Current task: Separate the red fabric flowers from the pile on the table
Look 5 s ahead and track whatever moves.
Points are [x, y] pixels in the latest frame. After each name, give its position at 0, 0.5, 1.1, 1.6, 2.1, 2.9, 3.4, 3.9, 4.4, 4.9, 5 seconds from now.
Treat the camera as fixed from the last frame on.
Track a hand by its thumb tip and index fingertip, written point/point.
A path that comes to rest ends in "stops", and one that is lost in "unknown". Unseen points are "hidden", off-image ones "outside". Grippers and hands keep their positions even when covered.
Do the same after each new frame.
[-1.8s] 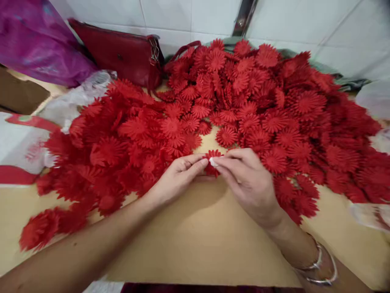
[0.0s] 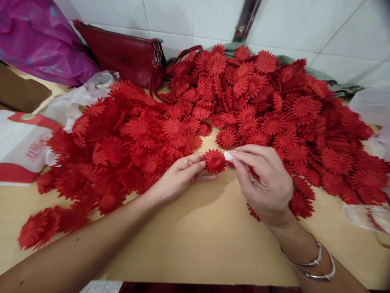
small white tissue wad: [228, 155] [260, 150] [290, 183] [326, 221] stops
stack of red fabric flowers: [214, 161] [213, 159] [212, 164] [214, 165] [232, 151] [234, 152] [235, 157] [243, 161] [238, 164] [226, 158] [223, 157]
left hand: [210, 163]/[217, 161] [208, 162]/[210, 157] [211, 163]/[210, 157] [203, 156]/[199, 146] [200, 151]/[203, 147] [200, 153]/[206, 150] [201, 153]/[207, 151] [200, 153]/[207, 151] [201, 154]/[208, 152] [205, 156]/[208, 150] [209, 159]/[210, 150]
right hand: [233, 164]/[225, 155] [261, 158]/[260, 147] [259, 175]/[260, 150] [206, 171]/[204, 156] [224, 151]/[225, 147] [226, 160]/[225, 143] [235, 145]/[227, 151] [245, 139]/[237, 157] [232, 145]/[230, 147] [230, 155]/[233, 147] [219, 162]/[228, 146]

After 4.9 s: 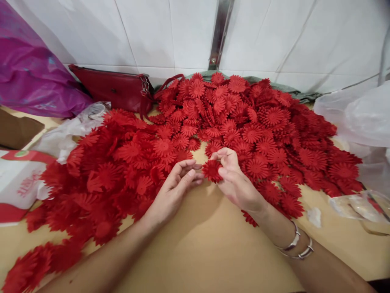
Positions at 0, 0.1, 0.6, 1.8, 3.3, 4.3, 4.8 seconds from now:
stack of red fabric flowers: [213, 170] [211, 169] [204, 177] [218, 173] [201, 176] [206, 173] [198, 173]
left hand: [194, 171]/[197, 164] [198, 173]/[199, 164] [199, 175]/[200, 171] [204, 181]/[185, 160] [206, 180]/[203, 177] [203, 180]/[201, 171] [202, 180]/[196, 177]
right hand: [215, 167]/[218, 159] [207, 175]/[213, 159] [198, 192]/[196, 157] [208, 173]/[209, 171] [207, 171]/[205, 175] [201, 177]/[201, 180] [204, 185]/[201, 161]

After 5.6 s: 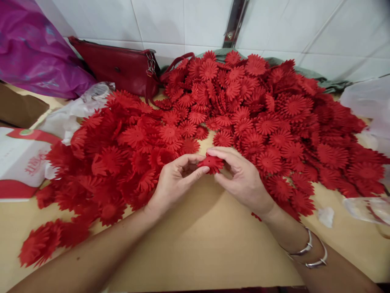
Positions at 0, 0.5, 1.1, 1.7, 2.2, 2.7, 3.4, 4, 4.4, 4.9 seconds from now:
stack of red fabric flowers: [211, 164] [211, 165] [210, 158] [209, 161] [209, 160] [209, 158] [208, 160] [205, 159] [199, 153] [208, 167]
left hand: [209, 168]/[207, 160] [208, 168]/[204, 161] [207, 166]/[205, 159] [209, 167]/[200, 154] [210, 167]/[200, 159] [213, 167]/[209, 163] [206, 162]/[202, 165] [196, 155]/[191, 158] [193, 155]/[190, 156] [210, 164]/[203, 165]
right hand: [213, 171]/[206, 151] [211, 167]/[206, 161] [216, 163]/[212, 154] [209, 170]/[202, 155] [210, 171]/[210, 148] [214, 166]/[210, 156] [216, 162]/[212, 163] [224, 160]/[222, 161] [226, 156]/[223, 141] [214, 166]/[212, 167]

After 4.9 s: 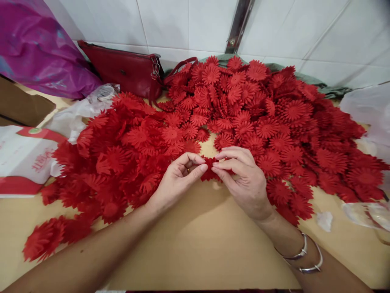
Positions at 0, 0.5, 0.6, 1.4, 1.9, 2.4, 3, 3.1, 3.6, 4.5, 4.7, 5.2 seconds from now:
stack of red fabric flowers: [209, 168] [212, 167] [212, 167] [221, 172] [227, 204] [221, 206] [208, 164] [208, 164] [211, 163] [213, 166] [215, 167] [237, 154]
left hand: [211, 165]/[204, 166] [209, 165]/[204, 161] [208, 163]/[204, 161] [189, 150]/[187, 154] [226, 197]/[223, 201] [224, 197]/[221, 203] [205, 162]/[205, 163] [206, 162]/[206, 164] [212, 169]/[209, 163] [212, 172]/[209, 163] [214, 172]/[210, 163] [205, 165]/[201, 155]
right hand: [215, 168]/[213, 169] [219, 165]/[214, 166] [220, 166]/[214, 168] [230, 157]/[232, 152] [240, 152]/[232, 147] [224, 159]/[226, 158] [214, 169]/[216, 157] [209, 172]/[210, 164] [216, 166]/[215, 170] [218, 164]/[217, 169] [221, 161]/[220, 168] [242, 143]/[239, 150]

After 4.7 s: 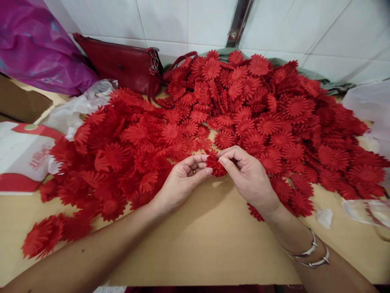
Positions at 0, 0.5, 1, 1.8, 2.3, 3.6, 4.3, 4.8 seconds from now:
stack of red fabric flowers: [215, 164] [237, 151] [237, 149] [233, 158] [226, 161] [228, 168] [210, 155] [207, 156]
red fabric flower: hidden [208, 155] [207, 154] [208, 154] [205, 152] [206, 155] [189, 144] hidden
left hand: [214, 169]/[210, 160] [205, 162]/[201, 152] [204, 162]/[199, 152] [204, 163]/[199, 152] [202, 159]/[195, 151] [201, 161]/[199, 152] [184, 157]/[179, 146] [207, 164]/[203, 158]
right hand: [221, 158]/[220, 165] [243, 140]/[240, 147] [230, 148]/[234, 143] [225, 151]/[232, 169] [226, 152]/[234, 170] [242, 142]/[240, 148] [217, 163]/[212, 151] [233, 155]/[223, 145]

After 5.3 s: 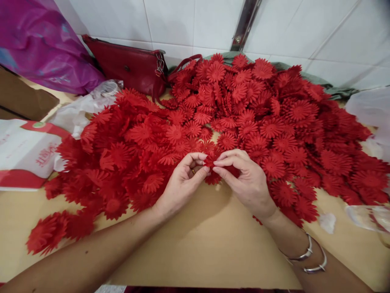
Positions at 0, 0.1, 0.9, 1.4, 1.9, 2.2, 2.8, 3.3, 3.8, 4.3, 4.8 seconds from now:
stack of red fabric flowers: [211, 161] [211, 162] [232, 153] [238, 151] [218, 163] [212, 163] [233, 153] [232, 159] [226, 175] [239, 157] [234, 164]
red fabric flower: hidden hidden hidden hidden hidden hidden [203, 155] [204, 155] [214, 163] [201, 150] [201, 151]
left hand: [213, 167]/[209, 159] [213, 167]/[210, 160] [206, 163]/[203, 153] [203, 162]/[207, 158] [214, 168]/[213, 164] [204, 160]/[203, 161] [197, 156]/[198, 159] [199, 156]/[198, 159] [208, 164]/[207, 164] [197, 152]/[192, 154] [196, 152]/[193, 154]
right hand: [215, 167]/[214, 166] [217, 166]/[214, 167] [239, 148]/[239, 154] [236, 147]/[236, 143] [217, 166]/[222, 164] [218, 165]/[223, 161] [230, 151]/[229, 151] [229, 153]/[232, 160] [204, 178]/[212, 180] [224, 158]/[227, 157] [226, 159]/[214, 165]

